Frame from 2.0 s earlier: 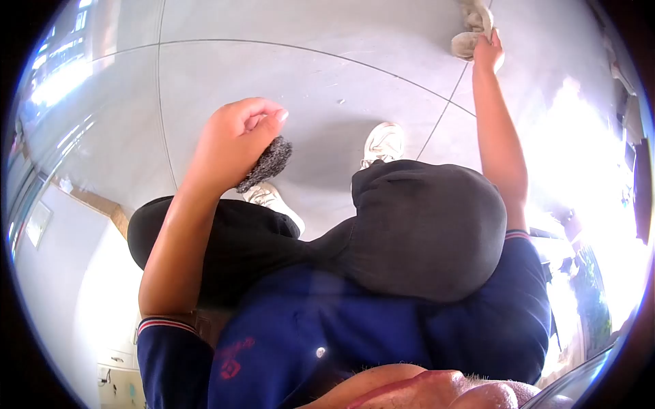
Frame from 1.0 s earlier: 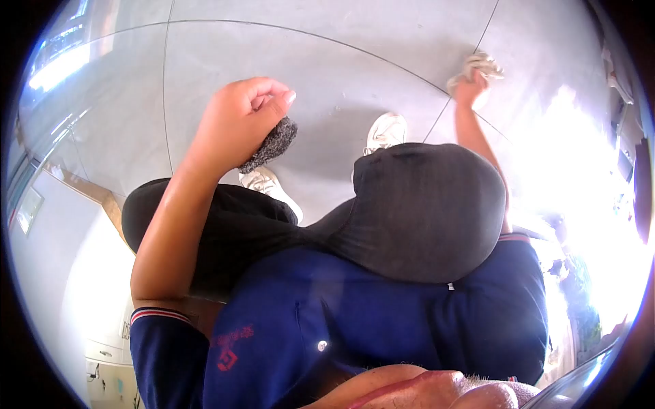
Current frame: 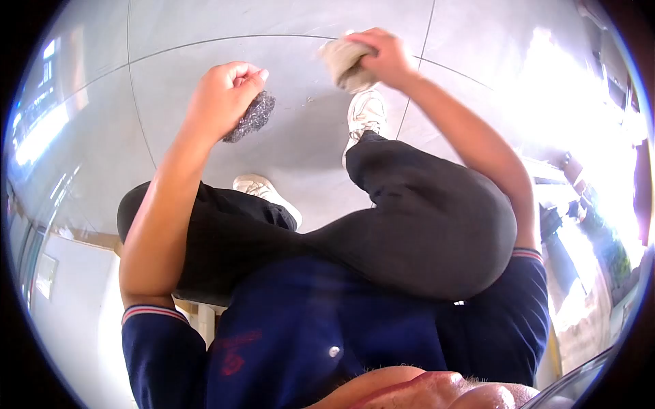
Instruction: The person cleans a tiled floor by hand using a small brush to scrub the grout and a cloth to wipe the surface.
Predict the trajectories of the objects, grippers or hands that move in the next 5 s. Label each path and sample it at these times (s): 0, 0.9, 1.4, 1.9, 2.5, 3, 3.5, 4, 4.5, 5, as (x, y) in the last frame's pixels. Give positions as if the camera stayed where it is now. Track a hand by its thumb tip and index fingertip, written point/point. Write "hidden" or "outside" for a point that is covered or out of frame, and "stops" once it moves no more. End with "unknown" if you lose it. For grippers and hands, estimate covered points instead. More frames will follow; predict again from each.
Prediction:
beige cleaning cloth: (347, 61) (422, 98) stops
steel wool scrubber: (253, 116) (334, 55) (372, 75) (389, 55) (346, 48) (361, 43) (325, 62) (389, 48) (389, 49) (391, 26)
left hand: (266, 75)/(259, 82) (352, 24)/(338, 25) (278, 26)/outside (272, 34)/outside (273, 31)/outside (273, 35)/outside (275, 35)/outside (270, 37)/outside unknown
right hand: (365, 56)/(347, 38) (394, 66)/(393, 60) (372, 72)/(382, 68) (362, 62)/(388, 50) (327, 62)/(348, 46) (331, 56)/(357, 45) (298, 87)/(325, 65) (361, 61)/(388, 51) (364, 60)/(390, 51) (361, 33)/(391, 25)

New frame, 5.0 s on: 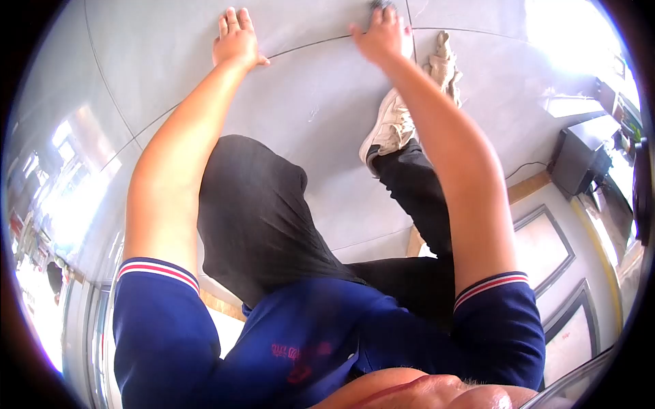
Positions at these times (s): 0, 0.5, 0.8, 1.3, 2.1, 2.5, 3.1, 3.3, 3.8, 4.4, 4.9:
steel wool scrubber: (382, 6) (393, 2) (387, 14) (376, 38) (396, 35) (395, 39) (386, 43) (386, 46) (385, 52) (342, 48) (343, 47)
right hand: (353, 25)/(381, 5) (366, 13)/outside outside (376, 46)/(379, 34) (394, 33)/(399, 36) (398, 34)/(399, 34) (389, 49)/(389, 44) (394, 45)/(397, 39) (392, 44)/(390, 42) (347, 57)/(346, 51) (335, 51)/(335, 48)

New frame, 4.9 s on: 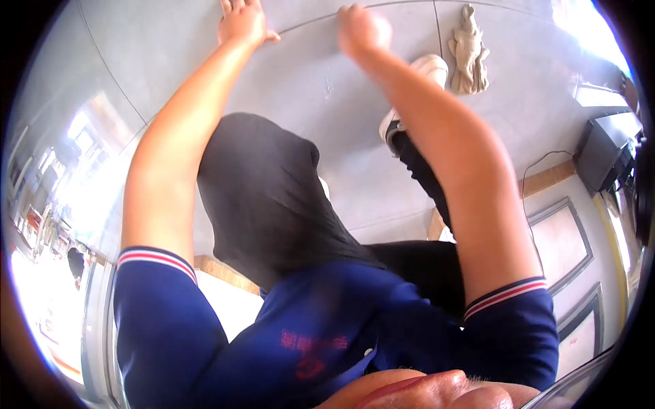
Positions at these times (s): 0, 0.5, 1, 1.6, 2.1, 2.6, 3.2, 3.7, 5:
beige cleaning cloth: (468, 52) (468, 52) (468, 52) (468, 52) (468, 52) (468, 52) (444, 44) (449, 40) (420, 40)
steel wool scrubber: (358, 19) (359, 17) (360, 40) (356, 60) (484, 88) hidden hidden hidden hidden
right hand: (350, 23)/(350, 20) (364, 19)/(367, 14) (369, 30)/(370, 26) (360, 49)/(364, 49) (486, 82)/(490, 77) outside (412, 17)/(417, 10) (400, 12)/(405, 4) (435, 5)/outside

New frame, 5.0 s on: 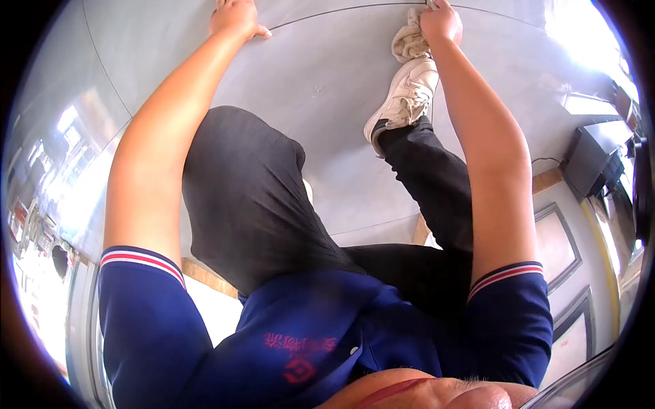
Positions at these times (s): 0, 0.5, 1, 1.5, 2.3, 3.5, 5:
beige cleaning cloth: (410, 39) (373, 18) (480, 89) (479, 80) (478, 63) (413, 31) outside
right hand: (428, 8)/(433, 1) (370, 32)/(372, 20) (481, 86)/(498, 97) (401, 10)/outside (477, 67)/(493, 58) (421, 28)/(414, 7) outside

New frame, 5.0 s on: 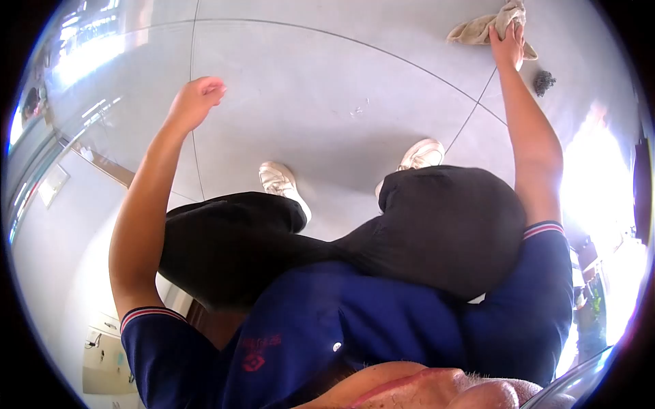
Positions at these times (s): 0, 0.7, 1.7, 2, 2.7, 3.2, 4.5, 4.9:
beige cleaning cloth: (493, 28) outside outside outside (282, 6) (328, 122) (419, 88) (310, 117)
left hand: (223, 86)/(219, 84) (179, 189)/(185, 180) (191, 250)/(194, 237) (192, 252)/(196, 240) (155, 245)/(158, 222) (197, 226)/(219, 200) (215, 275)/(224, 267) (193, 277)/(203, 266)
right hand: (488, 26)/(511, 19) outside outside outside (280, 5)/outside (345, 144)/(343, 131) (432, 110)/(437, 97) (295, 127)/(300, 121)

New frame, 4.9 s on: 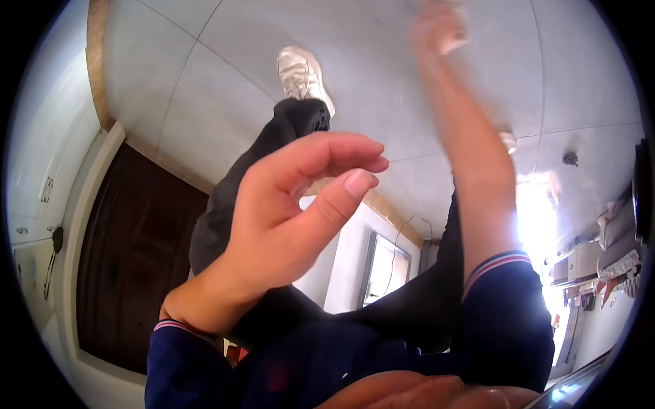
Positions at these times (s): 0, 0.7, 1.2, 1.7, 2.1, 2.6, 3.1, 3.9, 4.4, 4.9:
beige cleaning cloth: (454, 27) (559, 8) (288, 17) (380, 241) (320, 285) (340, 289) (345, 296) (336, 301) (340, 297) (352, 286)
left hand: (361, 178)/(377, 149) (210, 176)/(244, 135) (277, 196)/(296, 170) (367, 281)/(339, 237) (277, 277)/(266, 260) (283, 276)/(281, 268) (289, 271)/(283, 264) (342, 300)/(328, 281) (298, 305)/(296, 298) (329, 300)/(330, 295)
right hand: (430, 18)/(435, 17) outside (298, 22)/(296, 13) (383, 236)/(381, 213) (354, 308)/(374, 295) (385, 319)/(393, 311) (371, 344)/(382, 330) (336, 350)/(335, 331) (352, 336)/(370, 315) (386, 300)/(378, 287)

